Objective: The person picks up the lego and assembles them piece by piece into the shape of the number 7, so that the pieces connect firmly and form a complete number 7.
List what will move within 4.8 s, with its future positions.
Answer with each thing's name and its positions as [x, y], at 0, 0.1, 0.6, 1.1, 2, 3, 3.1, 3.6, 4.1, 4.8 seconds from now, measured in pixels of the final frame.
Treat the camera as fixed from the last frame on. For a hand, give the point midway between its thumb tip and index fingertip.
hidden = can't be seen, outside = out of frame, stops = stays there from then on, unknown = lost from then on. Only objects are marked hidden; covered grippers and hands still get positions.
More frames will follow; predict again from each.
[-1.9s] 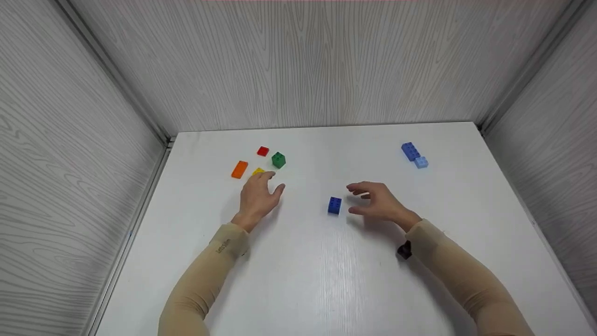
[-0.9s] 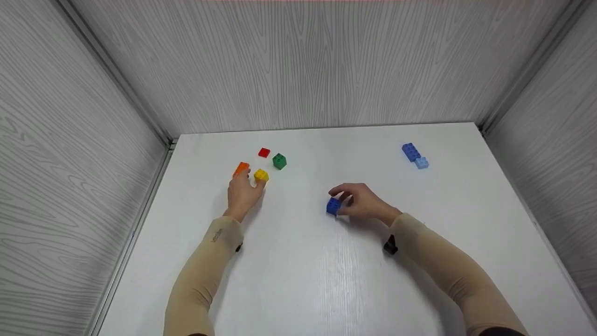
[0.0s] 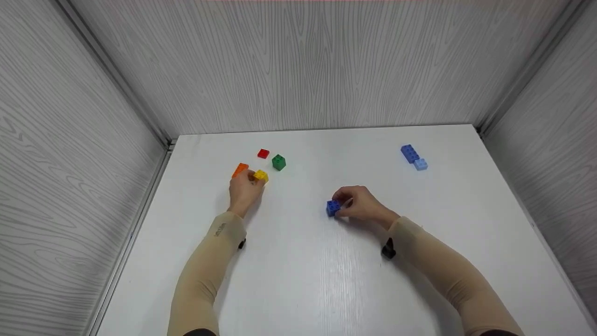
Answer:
yellow square lego brick: [261, 176] [261, 176] [265, 177] [279, 178] [308, 187] [333, 198] stops
left hand: [256, 174] [256, 173] [260, 172] [275, 173] [304, 181] [328, 191] [329, 192] [331, 194] [332, 196] [330, 200]

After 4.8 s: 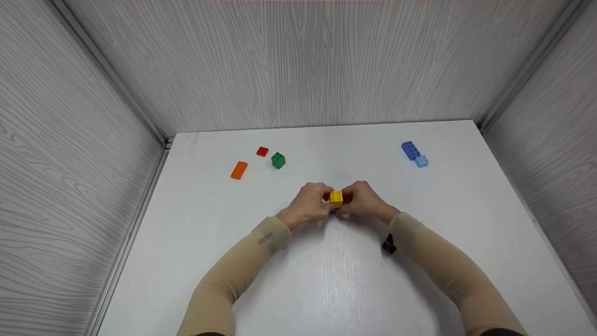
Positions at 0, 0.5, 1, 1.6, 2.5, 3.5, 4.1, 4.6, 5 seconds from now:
green square lego brick: [278, 161] [278, 161] [278, 161] [278, 161] [278, 161] [278, 160] [279, 163] [289, 171] [303, 178]
left hand: [331, 198] [331, 197] [328, 196] [298, 187] [269, 163] [271, 156] [273, 158] [283, 166] [296, 173]

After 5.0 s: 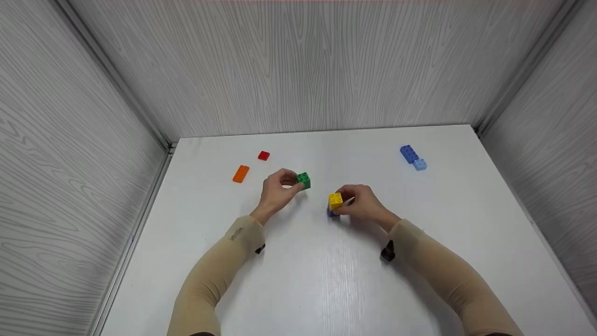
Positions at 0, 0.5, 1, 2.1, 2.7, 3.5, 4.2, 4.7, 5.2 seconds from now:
green square lego brick: [303, 181] [323, 188] [333, 191] stops
left hand: [297, 176] [317, 184] [328, 185] [329, 190] [331, 192] [331, 191] [315, 187] [279, 178] [244, 168]

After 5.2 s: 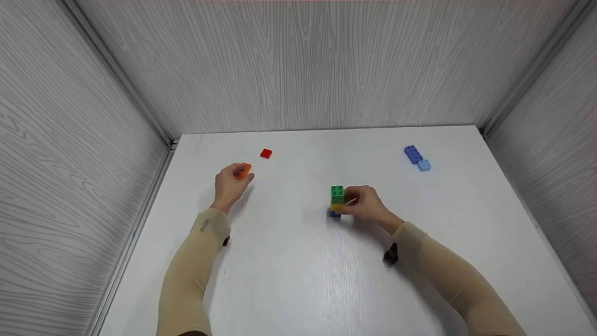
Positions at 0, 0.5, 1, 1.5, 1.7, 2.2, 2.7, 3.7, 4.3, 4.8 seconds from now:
long orange lego plate: [244, 171] [244, 170] [243, 170] [243, 169] [243, 168] [249, 170] [263, 170] [294, 178] [309, 184] [320, 187]
left hand: [246, 166] [240, 165] [239, 168] [239, 165] [241, 164] [247, 166] [259, 167] [290, 173] [304, 180] [316, 184]

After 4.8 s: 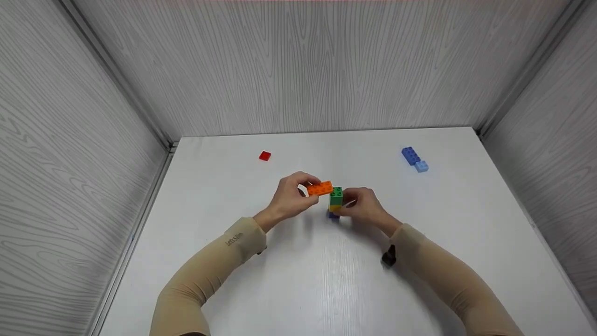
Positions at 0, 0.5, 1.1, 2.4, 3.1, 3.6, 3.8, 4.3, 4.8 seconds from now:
long orange lego plate: [319, 189] [328, 190] stops
left hand: [315, 185] [323, 186] [327, 186] [321, 189] [297, 175] [274, 161] [266, 158] [257, 151] [261, 152]
right hand: [330, 202] [329, 197] [331, 186] stops

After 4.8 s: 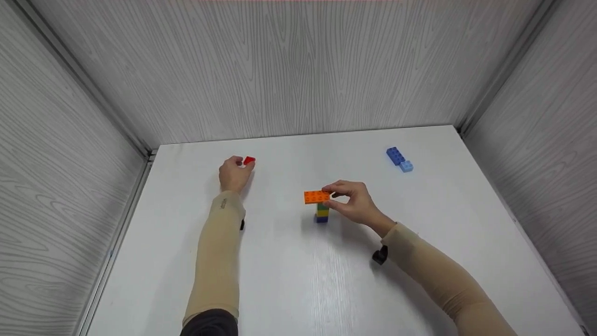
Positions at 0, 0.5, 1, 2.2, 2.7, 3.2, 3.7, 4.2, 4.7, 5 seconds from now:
small red lego plate: [249, 161] [250, 160] [251, 159] [257, 163] [265, 171] [274, 181] [286, 189] [296, 197] stops
left hand: [245, 157] [245, 156] [247, 157] [255, 159] [263, 168] [272, 177] [285, 186] [295, 194] [302, 194] [305, 193]

